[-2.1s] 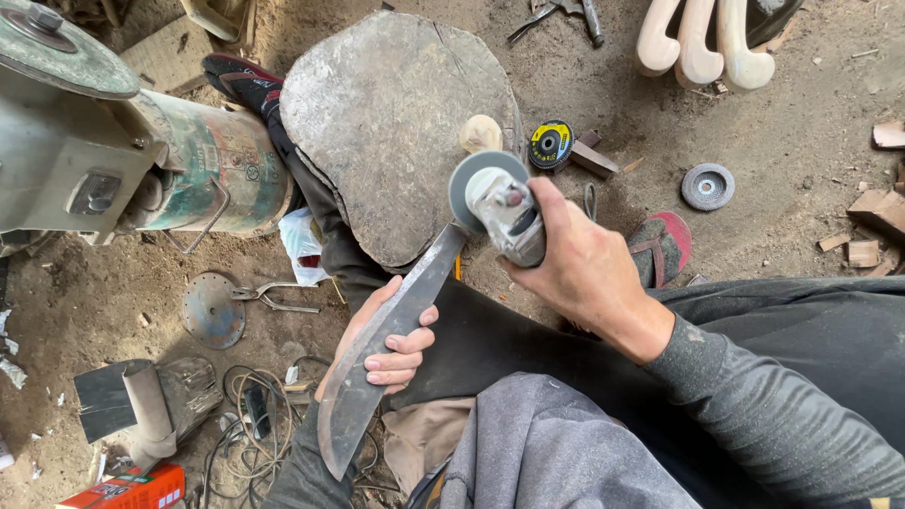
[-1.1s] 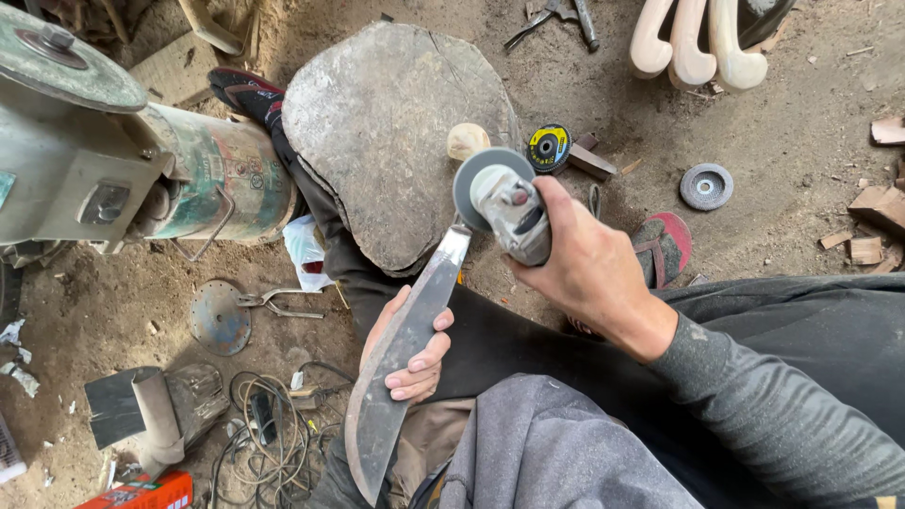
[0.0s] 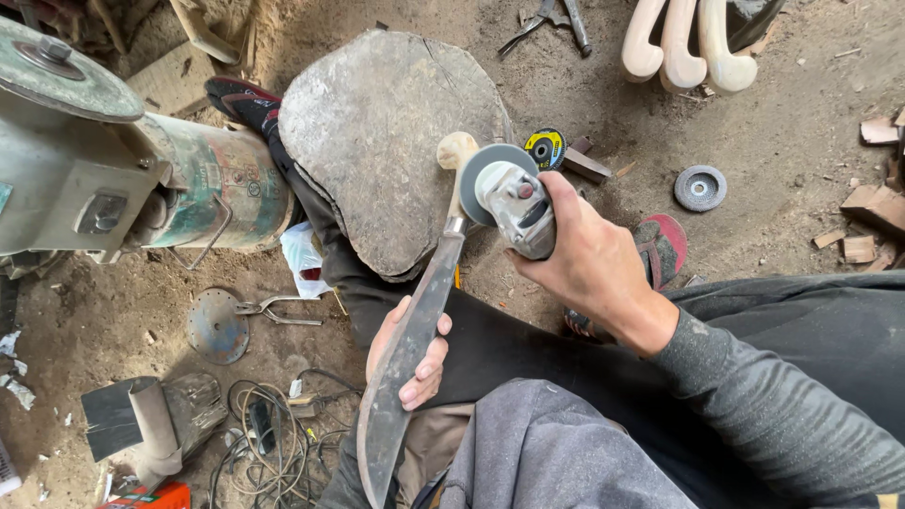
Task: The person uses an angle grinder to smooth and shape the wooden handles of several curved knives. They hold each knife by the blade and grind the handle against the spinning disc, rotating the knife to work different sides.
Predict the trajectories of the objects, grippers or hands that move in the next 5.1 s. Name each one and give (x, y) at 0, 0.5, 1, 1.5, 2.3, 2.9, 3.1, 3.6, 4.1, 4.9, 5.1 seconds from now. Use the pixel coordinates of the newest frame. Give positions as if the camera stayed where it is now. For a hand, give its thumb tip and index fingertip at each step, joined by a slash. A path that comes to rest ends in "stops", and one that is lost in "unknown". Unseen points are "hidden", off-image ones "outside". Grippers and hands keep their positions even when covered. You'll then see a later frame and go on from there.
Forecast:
angle grinder: (522, 213) (508, 224) (524, 212) (521, 211) (518, 215) (529, 211) (522, 217) (518, 213) (518, 216) (522, 214) (504, 231)
curved knife with wooden handle: (424, 311) (428, 310) (438, 309) (456, 307) (448, 306) (422, 306) (423, 305) (425, 305) (416, 308) (406, 313) (409, 312)
left hand: (405, 298)/(441, 327) (410, 299)/(456, 322) (421, 307)/(450, 318) (444, 296)/(473, 309) (433, 295)/(462, 306) (403, 318)/(422, 328) (406, 317)/(426, 328) (407, 320)/(429, 330) (391, 328)/(425, 330) (381, 325)/(423, 340) (383, 326)/(423, 341)
right hand: (510, 257)/(542, 172) (508, 268)/(530, 184) (514, 255)/(548, 169) (518, 260)/(547, 173) (515, 259)/(545, 177) (510, 257)/(551, 169) (504, 263)/(541, 176) (503, 258)/(540, 174) (498, 262)/(537, 172) (504, 259)/(541, 171) (491, 274)/(521, 188)

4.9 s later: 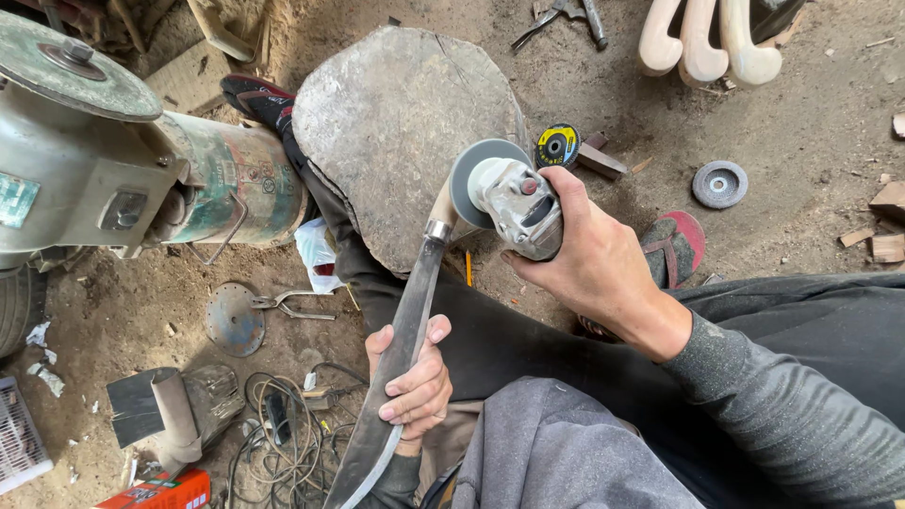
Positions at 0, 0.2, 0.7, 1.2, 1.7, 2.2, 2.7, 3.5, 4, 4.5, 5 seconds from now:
angle grinder: (526, 212) (508, 229) (518, 217) (499, 229) (492, 232) (507, 216) (492, 225) (483, 230) (490, 224) (485, 234) (583, 159)
curved knife with wooden handle: (412, 311) (414, 310) (412, 313) (410, 311) (408, 310) (406, 311) (409, 311) (407, 312) (387, 312) (401, 316) (432, 312)
left hand: (387, 322)/(428, 338) (389, 323)/(428, 338) (385, 319)/(426, 336) (382, 316)/(425, 337) (380, 314)/(421, 336) (381, 317)/(422, 324) (386, 315)/(434, 322) (383, 317)/(430, 312) (374, 320)/(394, 307) (383, 326)/(407, 327) (427, 340)/(447, 321)
right hand: (508, 258)/(545, 169) (496, 273)/(525, 186) (501, 259)/(534, 173) (494, 274)/(517, 185) (485, 276)/(508, 188) (498, 256)/(525, 173) (483, 266)/(506, 181) (477, 271)/(501, 186) (482, 264)/(506, 182) (478, 277)/(499, 193) (554, 201)/(610, 117)

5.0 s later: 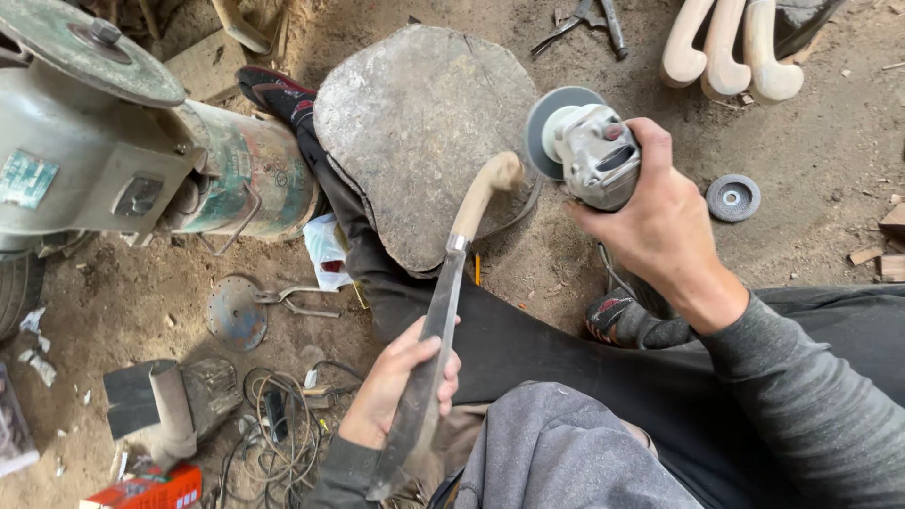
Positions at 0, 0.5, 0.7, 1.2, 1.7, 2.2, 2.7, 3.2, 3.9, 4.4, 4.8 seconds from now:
angle grinder: (601, 161) (575, 171) (537, 210) (580, 188) (562, 201) (561, 199) (571, 190) (568, 186) (601, 166) stops
curved knife with wooden handle: (440, 311) (446, 302) (446, 301) (442, 301) (458, 304) (482, 299) (484, 302) (463, 301) (416, 294) (276, 190) (310, 212)
left hand: (435, 339)/(454, 320) (449, 338)/(461, 325) (449, 336)/(460, 328) (445, 339)/(456, 331) (465, 348)/(471, 342) (496, 345)/(500, 333) (497, 349)/(501, 335) (472, 346)/(477, 335) (382, 346)/(399, 294) (131, 223)/(296, 167) (149, 275)/(241, 199)
right hand: (570, 203)/(631, 120) (557, 214)/(600, 134) (529, 256)/(557, 173) (563, 226)/(606, 147) (553, 243)/(590, 163) (552, 239)/(589, 160) (558, 232)/(603, 151) (552, 229)/(599, 145) (575, 209)/(630, 129) stops

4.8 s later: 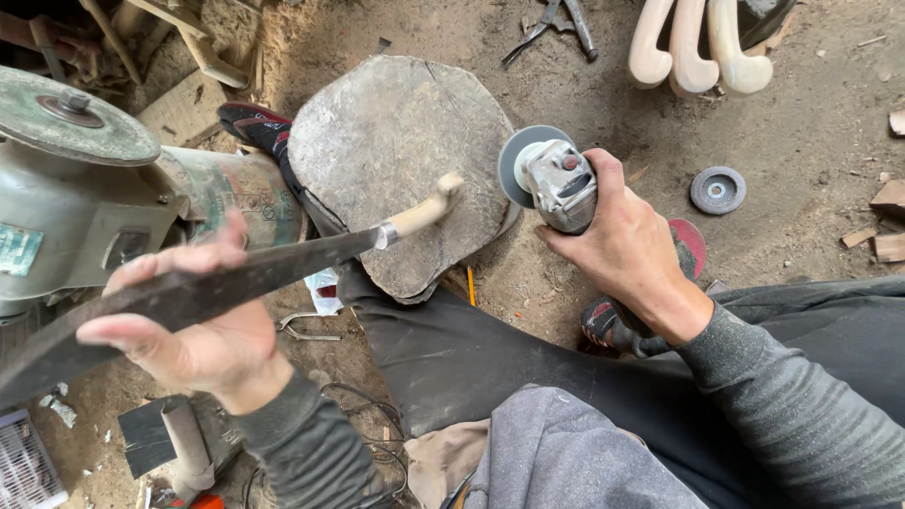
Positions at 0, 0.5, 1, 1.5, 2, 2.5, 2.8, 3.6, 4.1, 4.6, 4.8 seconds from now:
angle grinder: (564, 188) (547, 204) (552, 197) (523, 220) (526, 213) (530, 207) (532, 203) (518, 195) (521, 200) stops
curved knife with wooden handle: (276, 266) (362, 317) (381, 323) (401, 316) (541, 134) (596, 124) (428, 177) (353, 306) (344, 333) (338, 347) (330, 349)
left hand: (119, 351)/(208, 260) (216, 468)/(237, 420) (296, 472)/(292, 455) (324, 455)/(340, 395) (616, 141)/(604, 101) (660, 114)/(636, 89) (525, 160)/(531, 126) (375, 308)/(419, 238) (314, 375)/(373, 275) (295, 406)/(360, 303) (238, 424)/(332, 313)
right hand: (541, 232)/(590, 152) (524, 248)/(568, 167) (534, 242)/(572, 159) (524, 266)/(545, 177) (528, 244)/(559, 193) (535, 248)/(546, 214) (533, 248)/(556, 161) (521, 246)/(544, 169) (521, 245)/(548, 166) (514, 253)/(545, 162) (518, 253)/(545, 169)

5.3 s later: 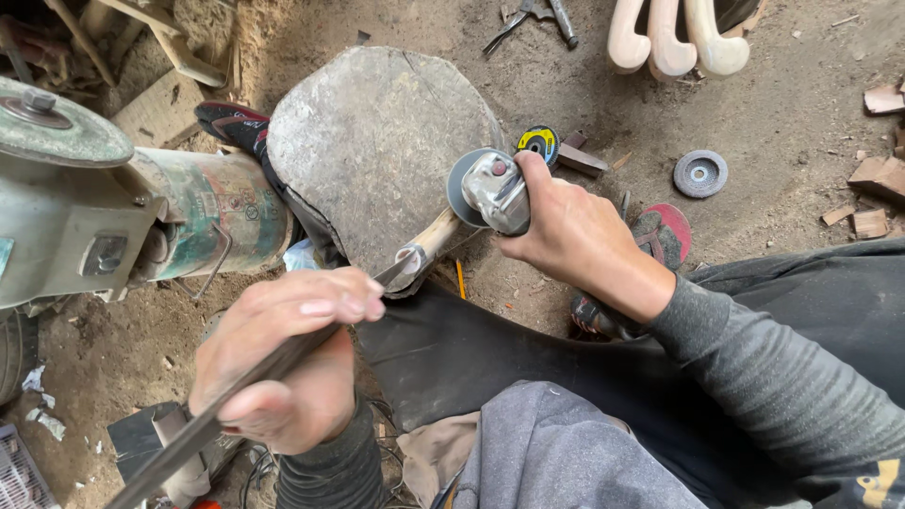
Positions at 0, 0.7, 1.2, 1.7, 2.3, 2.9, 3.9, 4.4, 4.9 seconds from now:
angle grinder: (501, 195) (504, 191) (510, 189) (483, 192) (463, 236) (491, 221) (684, 175) (670, 182) (664, 172)
curved knife with wooden handle: (311, 339) (331, 321) (329, 329) (275, 275) (274, 287) (274, 294) (310, 148) (375, 120) (396, 120)
left hand: (240, 412)/(317, 311) (151, 484)/(243, 379) (135, 479)/(221, 379) (73, 306)/(134, 265) (61, 325)/(135, 277) (66, 340)/(145, 286) (400, 211)/(390, 214) (406, 203)/(413, 215) (384, 210)/(434, 218)
right hand: (501, 242)/(525, 155) (501, 241)/(527, 156) (506, 235)/(534, 155) (481, 230)/(501, 150) (461, 283)/(478, 196) (476, 267)/(506, 180) (642, 163)/(740, 70) (630, 174)/(709, 89) (627, 161)/(706, 78)

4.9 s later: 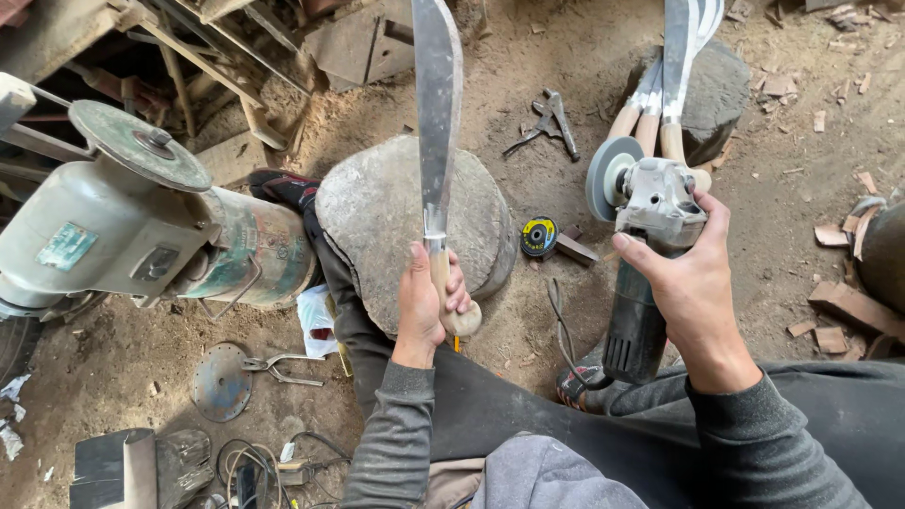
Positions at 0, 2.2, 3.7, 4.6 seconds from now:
angle grinder: (651, 254) hidden (773, 304) (853, 267)
curved knife with wooden handle: (436, 177) (276, 284) (264, 245) (264, 245)
left hand: (412, 245)/(451, 262) (265, 262)/(275, 267) (186, 289)/(232, 279) (702, 159)/(697, 166)
right hand: (622, 240)/(687, 189) (753, 227)/(762, 231) (786, 235)/(770, 254) (904, 223)/outside

